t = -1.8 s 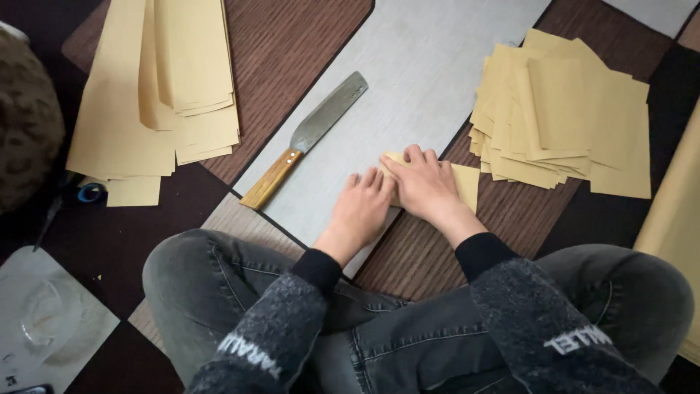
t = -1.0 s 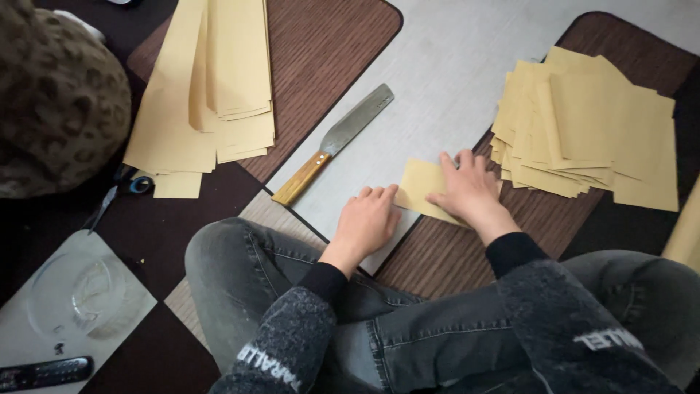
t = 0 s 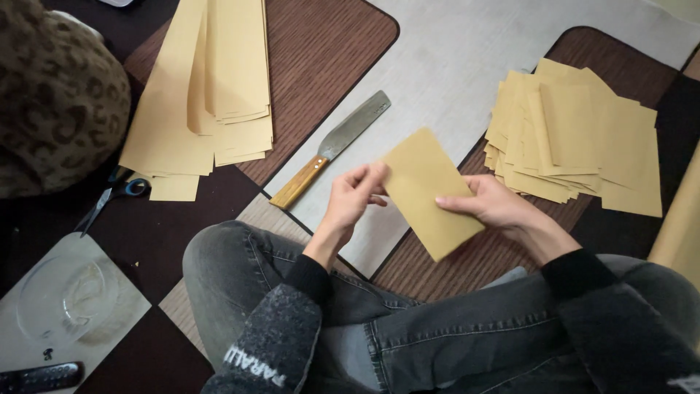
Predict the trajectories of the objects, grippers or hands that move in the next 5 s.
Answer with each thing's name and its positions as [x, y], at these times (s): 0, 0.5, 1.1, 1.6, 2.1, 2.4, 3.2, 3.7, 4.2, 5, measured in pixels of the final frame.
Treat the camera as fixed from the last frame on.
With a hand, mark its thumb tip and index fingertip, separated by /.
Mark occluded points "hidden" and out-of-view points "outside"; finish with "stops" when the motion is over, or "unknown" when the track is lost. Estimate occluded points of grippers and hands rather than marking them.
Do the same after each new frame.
knife with wooden handle: [330, 149] [330, 149] [330, 149] [330, 149] [330, 149] [330, 149] [333, 138] [359, 163] stops
small folded yellow paper: [431, 194] [424, 188] [422, 188] [422, 186] [423, 182] [437, 172] [500, 150] [516, 147] stops
left hand: [382, 168]/[387, 174] [394, 178]/[392, 184] [401, 182]/[399, 187] [398, 181]/[396, 185] [397, 178]/[397, 179] [372, 159]/[368, 147] [330, 164]/[307, 147] [349, 186]/[332, 171] [344, 181]/[329, 164] [344, 179]/[330, 163]
right hand: [439, 204]/[442, 203] [432, 198]/[434, 196] [429, 197]/[431, 183] [432, 188]/[440, 175] [437, 206]/[437, 202] [440, 199]/[443, 195] [514, 181]/[506, 179] [525, 174]/[515, 169] [524, 173]/[511, 165] [526, 171]/[510, 163]

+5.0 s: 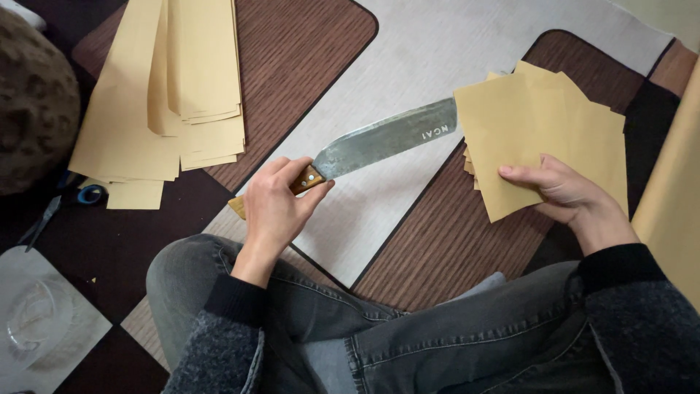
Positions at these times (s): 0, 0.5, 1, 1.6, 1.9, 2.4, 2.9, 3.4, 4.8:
knife with wooden handle: [338, 162] [337, 162] [337, 162] [337, 161] [336, 160] [349, 165] [365, 174] [349, 165] [368, 174]
small folded yellow paper: [500, 147] [499, 146] [500, 146] [499, 147] [499, 145] [476, 158] [427, 183] [440, 174] [431, 182]
left hand: [327, 182]/[313, 164] [327, 182]/[311, 163] [327, 182]/[310, 163] [327, 180]/[312, 162] [325, 181]/[310, 162] [334, 186]/[321, 169] [353, 195]/[344, 175] [335, 191]/[323, 168] [352, 198]/[342, 175]
right hand: [509, 175]/[493, 166] [509, 175]/[495, 167] [509, 175]/[494, 166] [510, 175]/[495, 165] [509, 175]/[494, 165] [486, 185]/[482, 178] [435, 207]/[442, 206] [445, 201]/[452, 199] [440, 207]/[444, 202]

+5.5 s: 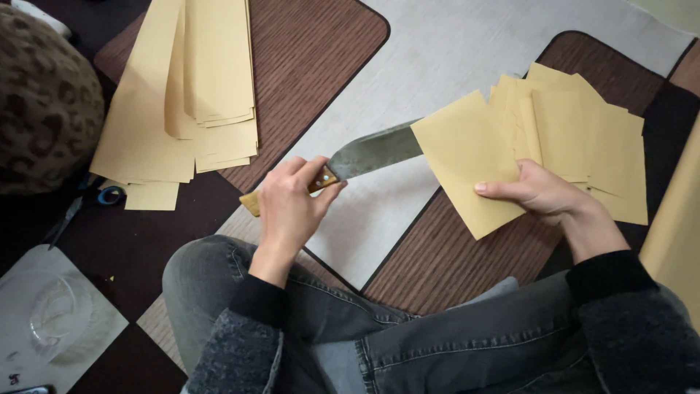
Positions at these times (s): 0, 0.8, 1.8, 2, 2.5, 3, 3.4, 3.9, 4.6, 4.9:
knife with wooden handle: [353, 161] [349, 162] [356, 168] [378, 179] [358, 170] [339, 161] [315, 156] [310, 164] stops
small folded yellow paper: [471, 164] [465, 173] [444, 192] [436, 205] [440, 205] [437, 210] [453, 167] [443, 159] [411, 148] [530, 103]
left hand: [339, 182]/[327, 165] [336, 187]/[324, 162] [340, 191]/[331, 167] [359, 200]/[353, 174] [340, 192]/[333, 167] [327, 186]/[316, 163] [308, 183]/[294, 160] [364, 193]/[347, 169] [391, 185]/[387, 189] [389, 189]/[387, 184]
right hand: [485, 192]/[480, 185] [477, 199]/[479, 197] [461, 216]/[466, 214] [451, 226]/[456, 224] [455, 228]/[465, 226] [455, 232]/[464, 230] [452, 193]/[461, 192] [450, 184]/[452, 178] [441, 184]/[445, 176] [549, 147]/[559, 141]

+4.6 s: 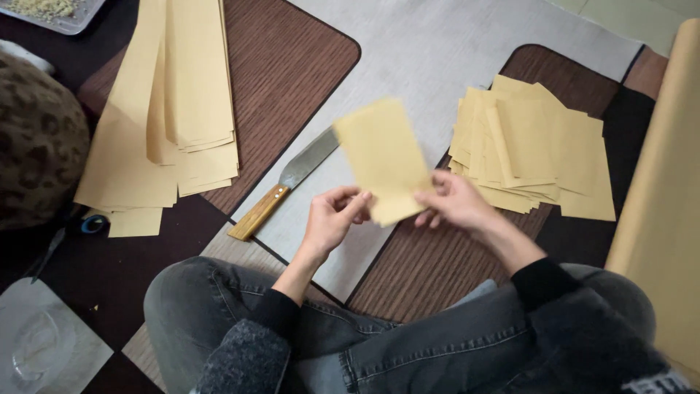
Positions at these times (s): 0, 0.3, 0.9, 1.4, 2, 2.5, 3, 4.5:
small folded yellow paper: [385, 160] [495, 110] [543, 129] [530, 133] stops
long yellow paper strip: [200, 66] [200, 66] [200, 66] [200, 66] [197, 71] [193, 71] [206, 82] [362, 187]
left hand: [369, 196]/[366, 200] [368, 199]/[366, 195] [366, 209]/[361, 198] [258, 161]/[250, 139] [232, 161]/[216, 130] [228, 168]/[227, 169] [339, 185]/[329, 192] [273, 167]/[323, 153]
right hand: [418, 192]/[422, 184] [518, 150]/[528, 143] [516, 152]/[534, 137] [426, 178]/[420, 142] [412, 186]/[404, 159] [407, 189]/[397, 178] [386, 191]/[378, 180] [576, 192]/[559, 192]

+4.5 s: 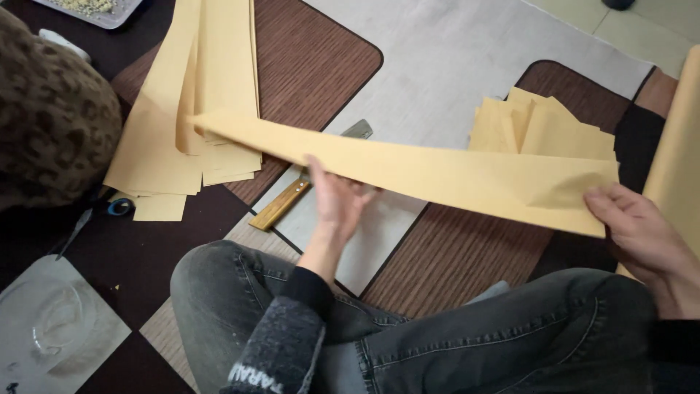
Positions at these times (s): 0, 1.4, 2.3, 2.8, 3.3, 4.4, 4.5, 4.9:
long yellow paper strip: [399, 170] [383, 184] [379, 185] [379, 185] [380, 184] [380, 187] [385, 187] [454, 190]
left hand: [307, 155]/[351, 147] [414, 213]/[434, 188] [419, 218]/[427, 194] [421, 219]/[428, 194] [420, 219]/[429, 194] [421, 220]/[427, 196] [419, 221]/[425, 194] [410, 205]/[404, 176]
right hand: [591, 199]/[575, 199] [466, 200]/[469, 196] [479, 198]/[474, 201] [476, 198]/[476, 202] [477, 201]/[473, 203] [466, 201]/[471, 204] [472, 199]/[478, 202] [534, 201]/[536, 205]

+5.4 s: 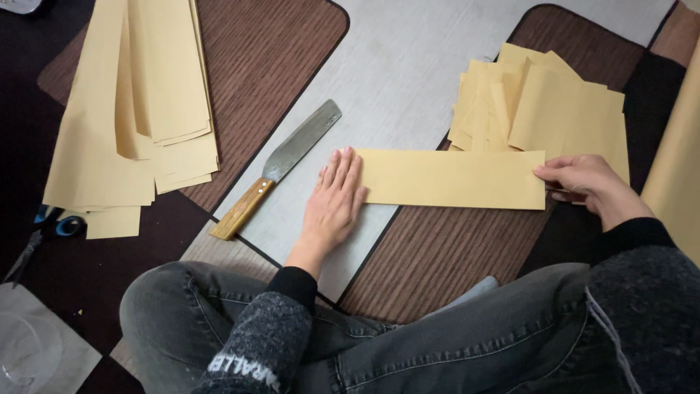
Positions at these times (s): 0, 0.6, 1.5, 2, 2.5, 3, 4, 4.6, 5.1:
long yellow paper strip: [440, 178] [441, 182] [435, 186] [438, 185] [441, 186] [437, 187] [435, 189] [441, 190] [425, 214]
left hand: [366, 188]/[356, 154] [360, 190]/[355, 158] [359, 193]/[355, 161] [359, 193]/[357, 162] [351, 194]/[349, 164] [352, 211]/[349, 180] [351, 202]/[349, 178] [346, 227]/[355, 201] [346, 219]/[351, 201]
right hand: [539, 174]/[540, 175] [538, 177]/[539, 179] [526, 172]/[541, 176] [371, 186]/[365, 162] [374, 187]/[367, 165] [373, 184]/[368, 163] [364, 181]/[347, 161] [364, 174]/[347, 152] [435, 192]/[503, 161]

